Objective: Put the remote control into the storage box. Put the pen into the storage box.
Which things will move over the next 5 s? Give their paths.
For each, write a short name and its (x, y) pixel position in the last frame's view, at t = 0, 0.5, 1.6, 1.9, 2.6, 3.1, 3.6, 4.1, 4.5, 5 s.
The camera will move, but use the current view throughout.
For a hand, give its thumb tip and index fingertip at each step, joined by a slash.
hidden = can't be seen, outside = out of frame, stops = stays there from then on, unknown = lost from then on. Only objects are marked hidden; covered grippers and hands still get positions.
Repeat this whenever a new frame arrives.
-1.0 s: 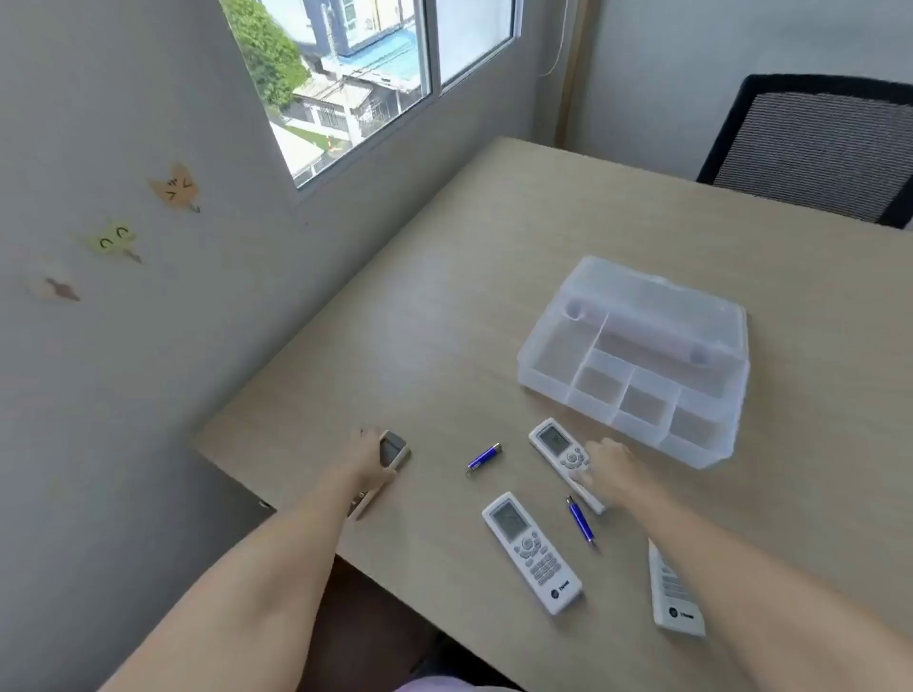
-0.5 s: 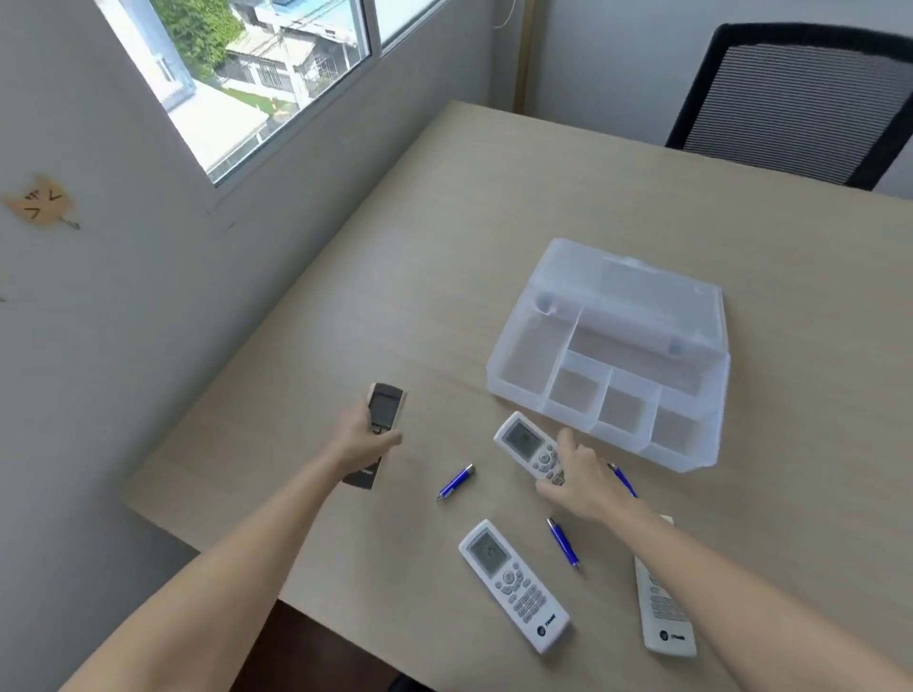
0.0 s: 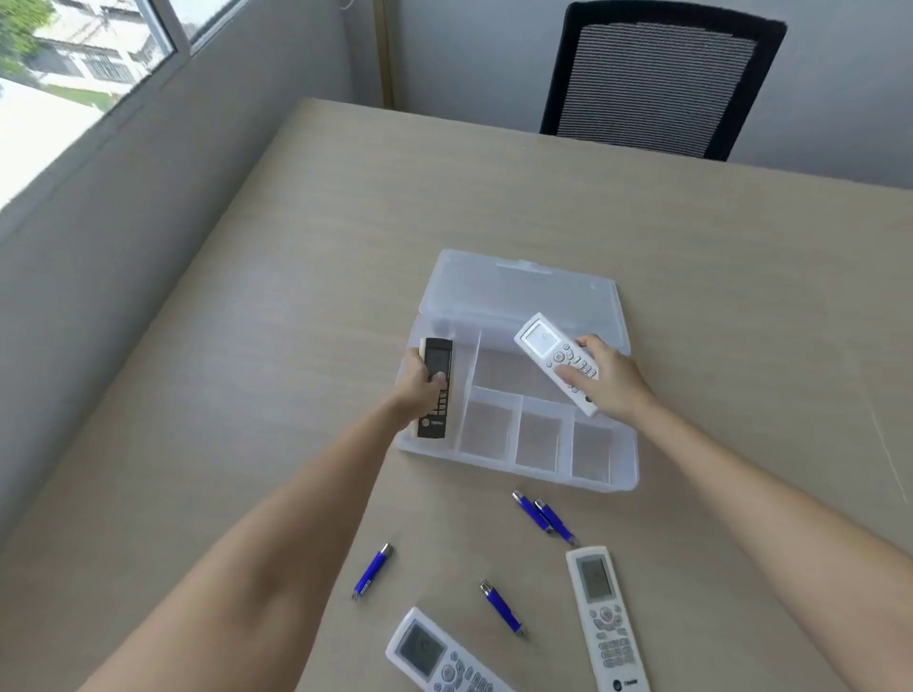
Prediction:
dark-faced remote control: (434, 388) (445, 408) stops
white remote control: (562, 364) (522, 384) (526, 394) (526, 394) hidden hidden hidden hidden hidden hidden
white remote control: (451, 671) (451, 671) (460, 669) (530, 453) (525, 387) hidden hidden hidden hidden hidden
white remote control: (608, 622) (608, 622) (604, 611) (677, 549) (604, 361) (525, 379) stops
blue pen: (372, 571) (372, 571) (372, 571) (372, 571) (372, 571) (372, 571) (372, 571) (386, 573) (514, 600) (497, 591)
left hand: (438, 375)/(430, 363) (436, 391)/(435, 396) (427, 687)/(455, 622) (521, 492)/(523, 430) (522, 364)/(527, 367) (413, 360)/(413, 328) (418, 364)/(406, 332) (399, 578)/(380, 571) (511, 629)/(510, 591) (502, 598)/(487, 598)
right hand: (558, 369)/(567, 352) (526, 386)/(521, 372) (591, 639)/(622, 617) (668, 562)/(680, 538) (616, 365)/(619, 356) (532, 373)/(523, 365) (533, 377)/(527, 352) (601, 556)/(591, 554) (562, 538)/(565, 522) (576, 526)/(574, 522)

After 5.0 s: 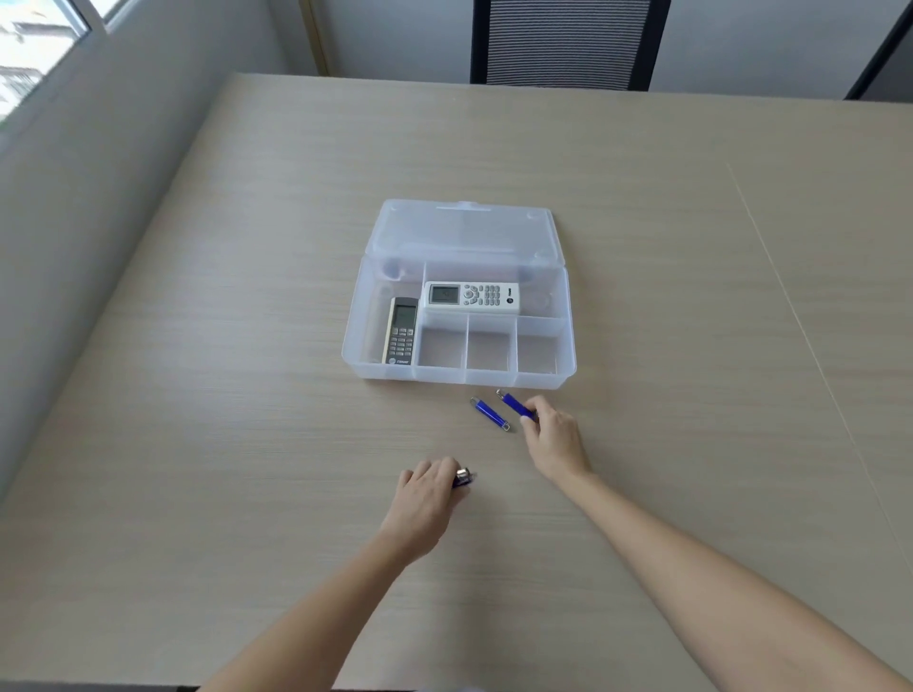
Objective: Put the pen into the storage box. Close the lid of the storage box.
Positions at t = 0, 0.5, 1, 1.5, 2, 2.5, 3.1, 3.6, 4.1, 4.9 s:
blue pen: (459, 475) (387, 425) (438, 339) (466, 331) hidden hidden hidden hidden hidden hidden
blue pen: (461, 481) (398, 420) (445, 340) (473, 331) hidden hidden hidden hidden hidden hidden
blue pen: (518, 405) (485, 405) (544, 335) (554, 353) (554, 353) (554, 353) (554, 353) (554, 353) (554, 353) hidden
blue pen: (491, 414) (477, 405) (540, 350) (536, 362) (536, 362) (536, 362) (536, 362) (536, 362) (536, 362) hidden
left hand: (464, 479)/(452, 485) (399, 431)/(409, 429) (440, 348)/(445, 354) (467, 341)/(477, 341) (535, 354)/(541, 352) (455, 304)/(460, 299) (380, 330)/(340, 312) (382, 324)/(343, 309) (314, 298)/(353, 316) (422, 366)/(340, 322)
right hand: (528, 417)/(527, 416) (493, 410)/(501, 414) (557, 352)/(563, 357) (584, 353)/(578, 344) (570, 363)/(569, 361) (569, 364)/(569, 363) (570, 257)/(574, 247) (562, 254)/(557, 228) (616, 202)/(561, 251) (509, 372)/(584, 317)

